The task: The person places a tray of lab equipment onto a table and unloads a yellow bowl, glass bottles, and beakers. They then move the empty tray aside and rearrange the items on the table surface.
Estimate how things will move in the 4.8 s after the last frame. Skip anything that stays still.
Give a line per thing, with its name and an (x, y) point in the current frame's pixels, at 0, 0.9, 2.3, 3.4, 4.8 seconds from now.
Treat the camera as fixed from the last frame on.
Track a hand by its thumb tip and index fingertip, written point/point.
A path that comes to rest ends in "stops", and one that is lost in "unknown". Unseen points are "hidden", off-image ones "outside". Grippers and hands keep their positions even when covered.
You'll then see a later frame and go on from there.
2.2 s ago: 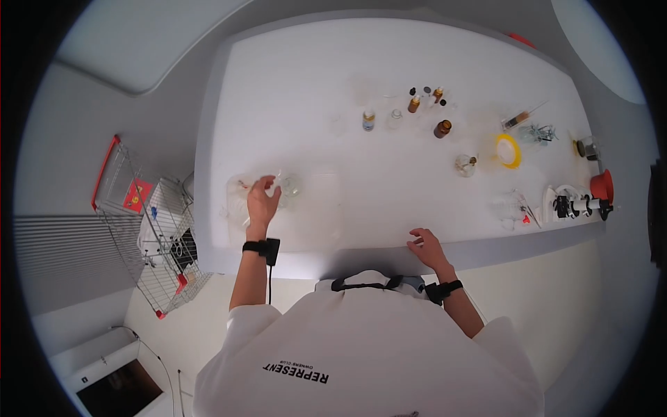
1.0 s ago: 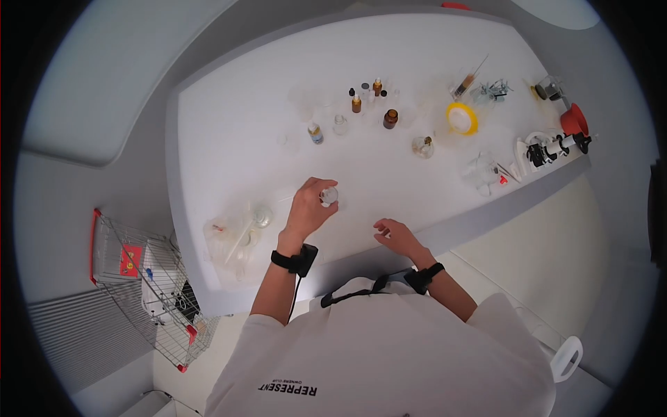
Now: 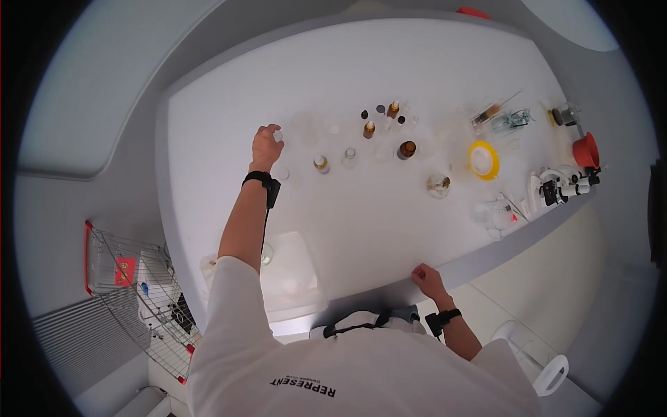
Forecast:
round glass flask: (266, 253) (260, 253) (370, 266) (408, 187) (408, 187)
left hand: (280, 141)/(278, 128) (262, 268)/(253, 249) (368, 296)/(368, 270) (293, 273)/(281, 265) (219, 312)/(200, 310)
right hand: (413, 275)/(415, 273) (412, 274)/(414, 272) (368, 282)/(371, 253) (402, 267)/(403, 258) (386, 252)/(384, 238)

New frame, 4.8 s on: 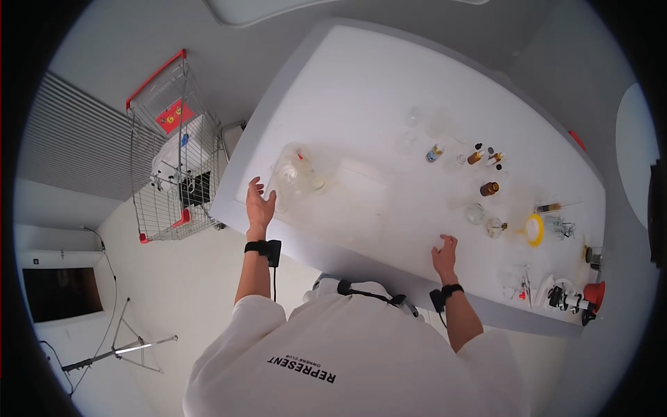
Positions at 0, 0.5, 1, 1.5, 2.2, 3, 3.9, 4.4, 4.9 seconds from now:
clear graduated cylinder: hidden (279, 181) (328, 190) (439, 220) (440, 193) stops
left hand: (273, 192)/(257, 177) (282, 177)/(272, 171) (334, 197)/(328, 182) (370, 203)/(372, 183) (274, 199)/(274, 189) (299, 186)/(290, 170) (299, 192)/(296, 175) (293, 198)/(291, 180) (292, 198)/(288, 178)
right hand: (435, 248)/(441, 236) (436, 267)/(439, 259) (415, 249)/(419, 237) (423, 222)/(429, 218) (428, 204)/(445, 196) (425, 271)/(428, 264) (391, 329)/(389, 330) (409, 327)/(407, 328) (377, 319)/(377, 315)

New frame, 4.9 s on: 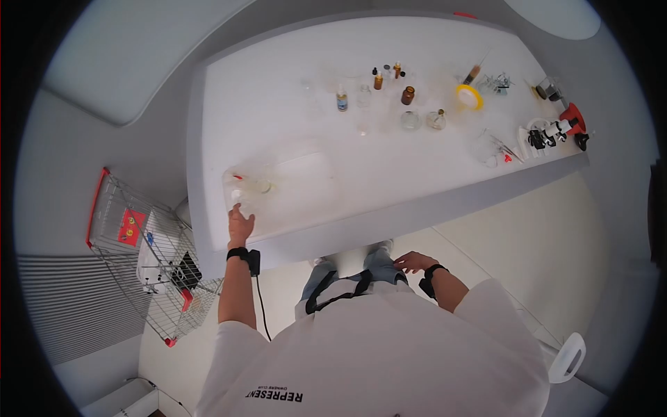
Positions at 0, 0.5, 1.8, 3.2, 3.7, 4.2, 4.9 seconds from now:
small clear petri dish: hidden (244, 204) (234, 194) (381, 195) (417, 189) (424, 156) (422, 160)
small clear petri dish lid: hidden (243, 204) (234, 194) (381, 195) (419, 187) (427, 155) (429, 156)
left hand: (253, 216)/(239, 203) (252, 216)/(240, 201) (249, 202)/(236, 189) (378, 206)/(384, 180) (416, 200)/(421, 176) (389, 181)/(391, 167) (343, 178)/(342, 168)
right hand: (394, 266)/(394, 264) (363, 272)/(365, 268) (401, 252)/(401, 254) (383, 189)/(382, 182) (419, 188)/(417, 180) (428, 159)/(427, 147) (424, 167)/(423, 153)

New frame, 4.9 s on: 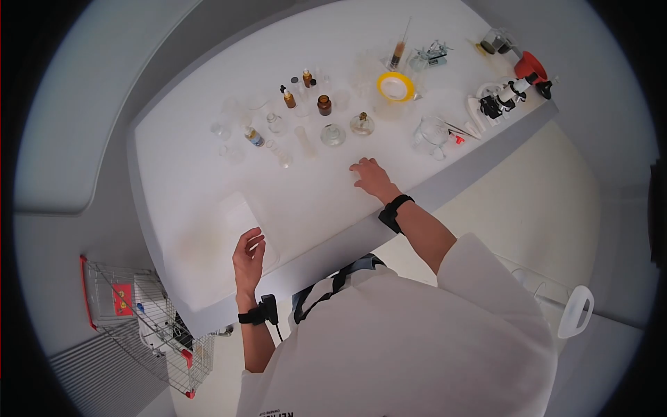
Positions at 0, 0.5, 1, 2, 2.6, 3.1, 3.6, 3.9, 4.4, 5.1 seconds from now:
small clear petri dish lid: (361, 171) (386, 158) (389, 157) (386, 155) hidden hidden hidden hidden hidden (374, 159)
left hand: (261, 242)/(258, 231) (256, 257)/(251, 247) (257, 257)/(253, 247) (253, 258)/(250, 248) (236, 262)/(233, 254) (201, 287)/(188, 278) (219, 270)/(196, 258) (224, 278)/(202, 262) (224, 274)/(199, 256) (220, 293)/(202, 263)
right hand: (358, 184)/(353, 169) (380, 169)/(383, 152) (382, 168)/(387, 149) (374, 159)/(377, 141) (341, 181)/(334, 163) (346, 222)/(343, 220) (341, 240)/(338, 237) (348, 247)/(346, 245) (349, 256)/(347, 253) (341, 259)/(341, 255)

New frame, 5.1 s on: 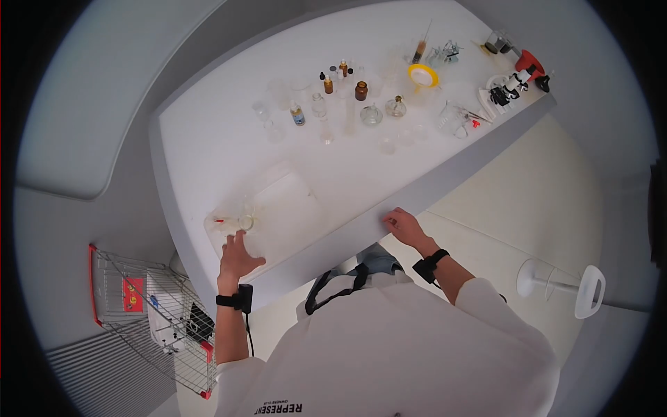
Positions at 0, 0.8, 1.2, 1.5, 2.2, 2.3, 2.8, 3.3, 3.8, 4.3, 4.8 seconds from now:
large clear petri dish: (243, 246) (339, 178) (330, 164) stops
large clear petri dish lid: (243, 246) (339, 176) (345, 152) (360, 152) stops
left hand: (263, 261)/(243, 231) (355, 199)/(347, 167) (358, 171)/(354, 138) (369, 168)/(368, 136) (359, 159)/(360, 156) (360, 160)/(360, 156) (389, 155)/(385, 150) (394, 153)/(391, 148) (415, 144)/(415, 136) (406, 143)/(407, 129) (368, 167)/(363, 144)
right hand: (387, 223)/(386, 220) (411, 218)/(414, 210) (448, 253)/(450, 251) (445, 260)/(447, 258) (443, 260)/(442, 260) (442, 258)/(441, 259) (438, 205)/(437, 202) (449, 244)/(449, 242) (451, 244)/(449, 243) (444, 269)/(443, 269) (442, 238)/(440, 238)

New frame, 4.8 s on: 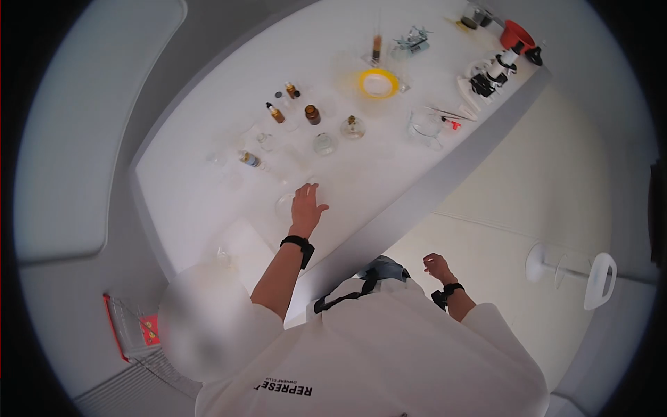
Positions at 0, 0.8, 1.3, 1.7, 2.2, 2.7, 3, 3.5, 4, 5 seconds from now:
small glass beaker: (222, 275) (222, 275) (222, 275) (222, 275) (221, 276) (225, 278) (235, 208) (248, 192) stops
translucent plastic tray: (238, 270) (238, 270) (238, 270) (238, 270) (238, 270) (238, 270) (238, 270) (238, 270) (238, 270) (221, 307)
left hand: (326, 207)/(317, 184) (311, 223)/(300, 203) (307, 237)/(303, 222) (206, 305)/(201, 301) (227, 285)/(213, 276) (229, 286)/(218, 273) (239, 217)/(230, 200) (254, 200)/(245, 183) (175, 261)/(167, 254) (219, 349)/(208, 340)
right hand: (425, 262)/(424, 261) (424, 265)/(423, 264) (417, 263)/(416, 262) (397, 253)/(396, 252) (371, 275)/(372, 276) (398, 297)/(398, 296) (404, 295)/(403, 294) (420, 330)/(419, 331) (405, 273)/(404, 272) (228, 298)/(219, 281)

